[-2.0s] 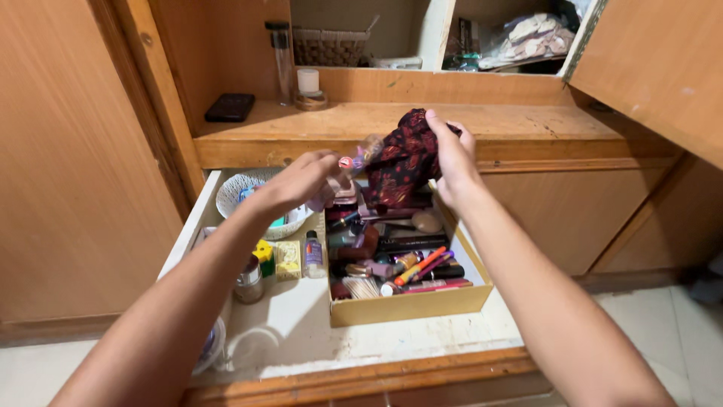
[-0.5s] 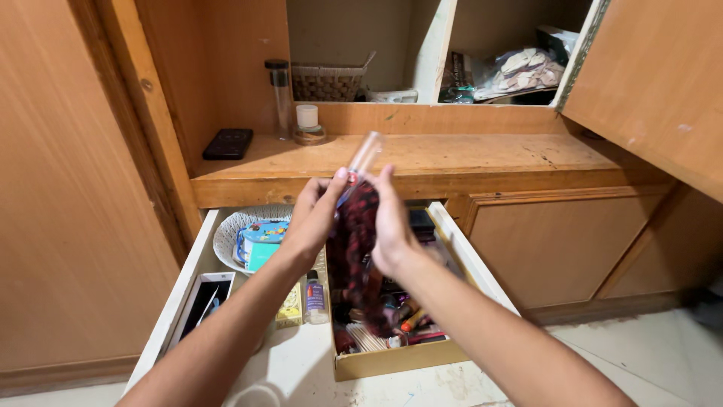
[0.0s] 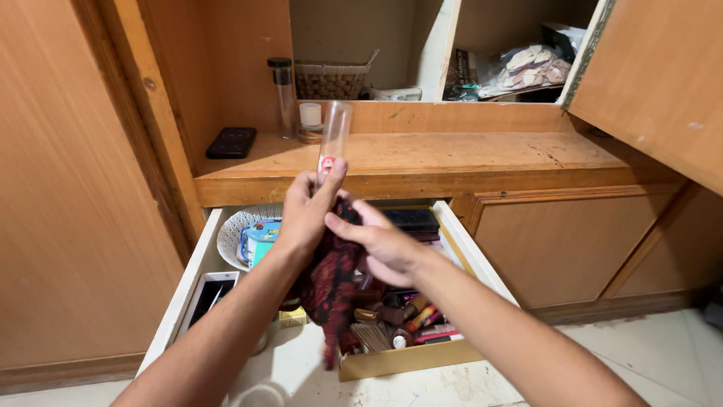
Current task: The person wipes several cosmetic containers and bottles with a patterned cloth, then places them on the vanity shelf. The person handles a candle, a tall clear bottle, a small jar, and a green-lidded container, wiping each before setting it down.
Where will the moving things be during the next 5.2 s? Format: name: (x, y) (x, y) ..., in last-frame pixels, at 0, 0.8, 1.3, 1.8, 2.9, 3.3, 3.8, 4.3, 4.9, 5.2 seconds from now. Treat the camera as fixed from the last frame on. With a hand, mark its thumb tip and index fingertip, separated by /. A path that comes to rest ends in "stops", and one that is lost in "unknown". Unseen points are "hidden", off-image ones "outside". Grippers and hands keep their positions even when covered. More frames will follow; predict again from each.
dark red patterned cloth: (333, 277) (363, 200) (391, 184) (374, 191) (400, 166) (394, 159) (398, 149) (418, 166) (388, 192) (369, 206)
tall clear bottle with purple cap: (332, 149) (313, 171) (339, 161) (367, 177) (390, 189) (391, 168) (384, 172) (353, 175) (329, 179) (344, 193)
left hand: (335, 163)/(332, 185) (298, 153)/(329, 183) (341, 169)/(353, 184) (345, 190)/(354, 202) (373, 186)/(382, 210) (360, 174)/(381, 206) (361, 177)/(373, 205) (347, 182)/(337, 174) (349, 180)/(333, 169) (362, 202)/(351, 185)
right hand: (332, 217)/(327, 193) (342, 223)/(341, 177) (396, 177)/(391, 170) (366, 194)/(360, 186) (407, 163)/(398, 160) (391, 163)/(387, 169) (399, 150)/(398, 148) (400, 168)/(413, 163) (388, 204)/(393, 169) (357, 222)/(362, 184)

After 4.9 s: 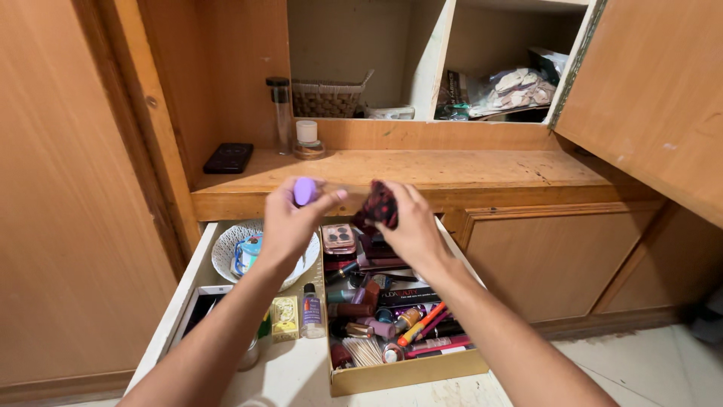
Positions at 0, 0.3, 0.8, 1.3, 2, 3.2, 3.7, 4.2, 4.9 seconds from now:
dark red patterned cloth: (378, 207) (360, 221) (366, 219) (390, 190) (372, 202) (367, 195) (366, 194) (358, 218) (360, 247)
tall clear bottle with purple cap: (322, 194) (336, 207) (336, 202) (315, 200) (334, 218) (355, 209) (357, 208) (361, 189) (324, 202)
left hand: (341, 196)/(325, 185) (353, 216)/(343, 200) (355, 210)/(348, 200) (332, 193)/(314, 172) (350, 228)/(337, 202) (355, 214)/(349, 209) (348, 208)/(352, 205) (345, 198)/(347, 185) (318, 191)/(320, 180)
right hand: (378, 219)/(384, 185) (348, 236)/(353, 199) (348, 236)/(355, 199) (376, 197)/(387, 172) (352, 201)/(358, 199) (368, 187)/(361, 197) (355, 190)/(356, 195) (339, 223)/(346, 208) (348, 255)/(344, 241)

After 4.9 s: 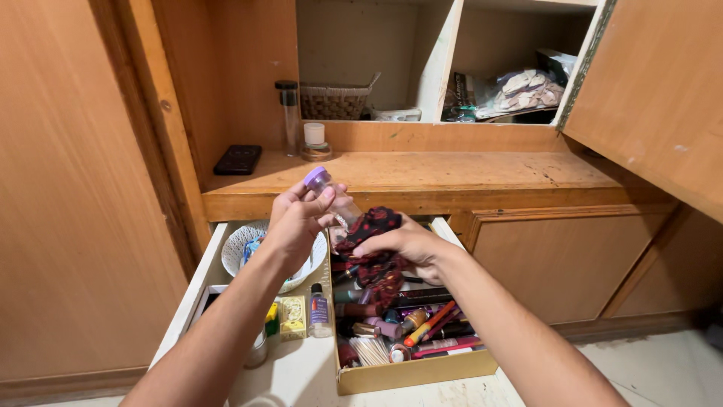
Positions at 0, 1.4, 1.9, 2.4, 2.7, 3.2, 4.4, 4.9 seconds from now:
dark red patterned cloth: (373, 246) (321, 188) (306, 176) (306, 173) (305, 172) (305, 174) (329, 194) (363, 212)
tall clear bottle with purple cap: (337, 201) (314, 145) (288, 127) (274, 118) (274, 116) (275, 115) (270, 118) (270, 118)
left hand: (331, 191)/(333, 180) (324, 152)/(301, 130) (295, 152)/(286, 144) (280, 149)/(269, 133) (277, 147)/(269, 140) (278, 146)/(270, 139) (283, 185)/(289, 178) (285, 203)/(288, 194)
right hand: (360, 254)/(356, 240) (307, 184)/(317, 174) (299, 165)/(298, 151) (297, 162)/(301, 159) (299, 161)/(302, 159) (300, 160)/(304, 159) (319, 182)/(322, 179) (352, 203)/(355, 198)

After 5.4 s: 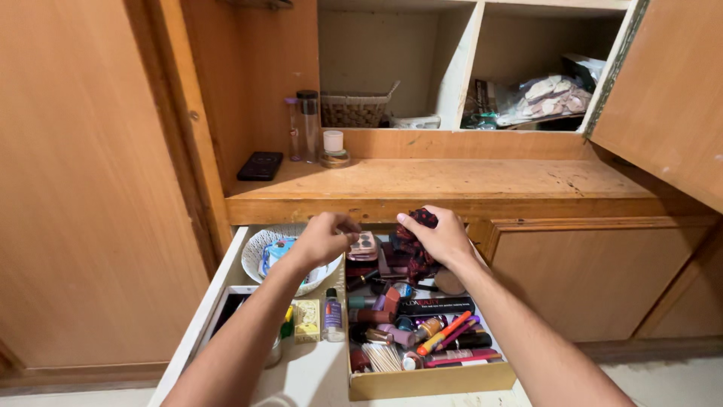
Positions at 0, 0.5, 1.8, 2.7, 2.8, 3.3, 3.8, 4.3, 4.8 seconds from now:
dark red patterned cloth: (417, 240) (400, 254) (376, 238) (387, 238) (395, 234) (394, 230) (407, 213) (356, 216) (361, 219)
small glass jar with metal lid: (273, 350) (273, 350) (354, 245) (363, 221) (371, 223) (367, 215) (376, 228) (337, 224) (339, 219)
left hand: (353, 238)/(354, 231) (302, 308)/(292, 298) (346, 240)/(340, 224) (361, 220)/(365, 209) (365, 230)/(367, 206) (352, 206)/(347, 196) (367, 208)/(364, 203) (335, 211)/(335, 197) (342, 209)/(340, 197)
right hand: (400, 218)/(413, 226) (384, 245)/(401, 250) (372, 221)/(375, 223) (375, 220)/(378, 208) (388, 212)/(381, 217) (390, 209)/(383, 203) (404, 203)/(415, 200) (362, 239)/(355, 209) (364, 231)/(361, 211)

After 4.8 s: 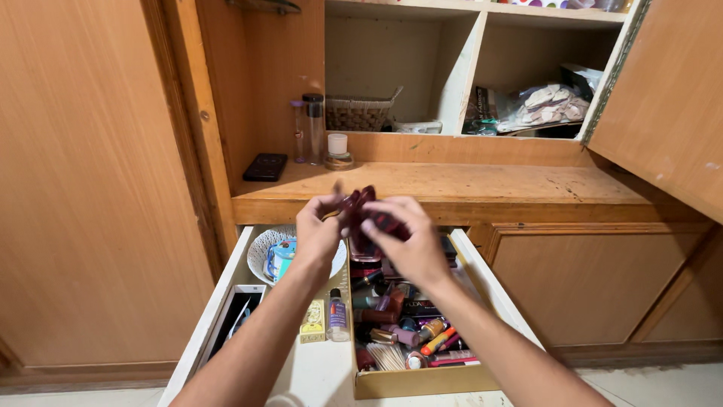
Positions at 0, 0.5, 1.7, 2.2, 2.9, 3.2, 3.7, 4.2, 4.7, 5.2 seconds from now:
dark red patterned cloth: (367, 217) (388, 221) (375, 238) (406, 211) (395, 222) (404, 220) (393, 214) (391, 217) (349, 242) (339, 251)
small glass jar with metal lid: (342, 219) (363, 224) (347, 223) (373, 230) (359, 223) (367, 228) (361, 223) (356, 212) (338, 216) (323, 219)
left hand: (348, 208)/(346, 197) (358, 204)/(351, 198) (334, 195)/(343, 209) (386, 206)/(373, 208) (384, 222)/(361, 206) (393, 236)/(361, 216) (384, 229)/(366, 218) (371, 206)/(357, 207) (322, 194)/(340, 211) (301, 192)/(326, 207)
right hand: (370, 229)/(367, 210) (389, 222)/(380, 220) (396, 243)/(375, 211) (409, 208)/(403, 196) (389, 214)/(389, 212) (393, 218)/(390, 201) (393, 227)/(379, 208) (386, 212)/(381, 201) (362, 255)/(338, 221) (352, 261)/(326, 236)

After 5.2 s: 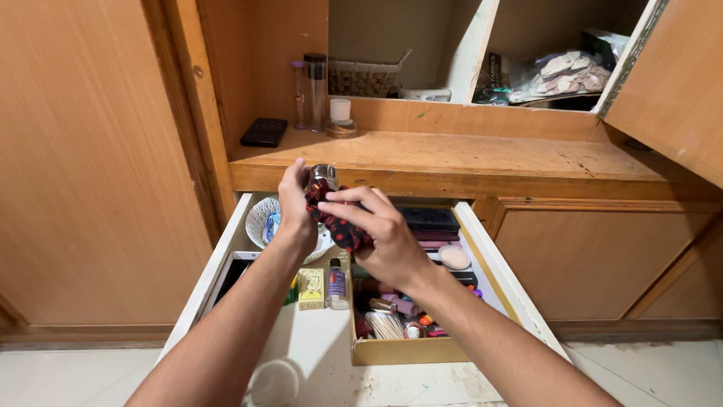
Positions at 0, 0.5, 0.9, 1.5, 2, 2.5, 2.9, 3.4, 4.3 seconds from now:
dark red patterned cloth: (339, 220) (360, 221) (387, 187) (376, 194) (371, 193) (378, 192) (336, 218) (346, 229) (371, 200)
small glass jar with metal lid: (322, 187) (337, 182) (362, 201) (345, 203) (341, 202) (343, 199) (333, 182) (334, 187) (343, 204)
left hand: (299, 157)/(326, 174) (324, 160)/(342, 169) (347, 167)/(367, 167) (323, 159)/(346, 173) (322, 162)/(346, 174) (300, 155)/(349, 174) (306, 156)/(335, 172) (314, 173)/(334, 172) (329, 171)/(347, 174)
right hand: (352, 232)/(326, 204) (370, 230)/(343, 201) (392, 205)/(374, 166) (379, 212)/(363, 170) (372, 213)/(354, 175) (377, 211)/(363, 170) (347, 235)/(322, 202) (348, 247)/(327, 213) (382, 220)/(354, 178)

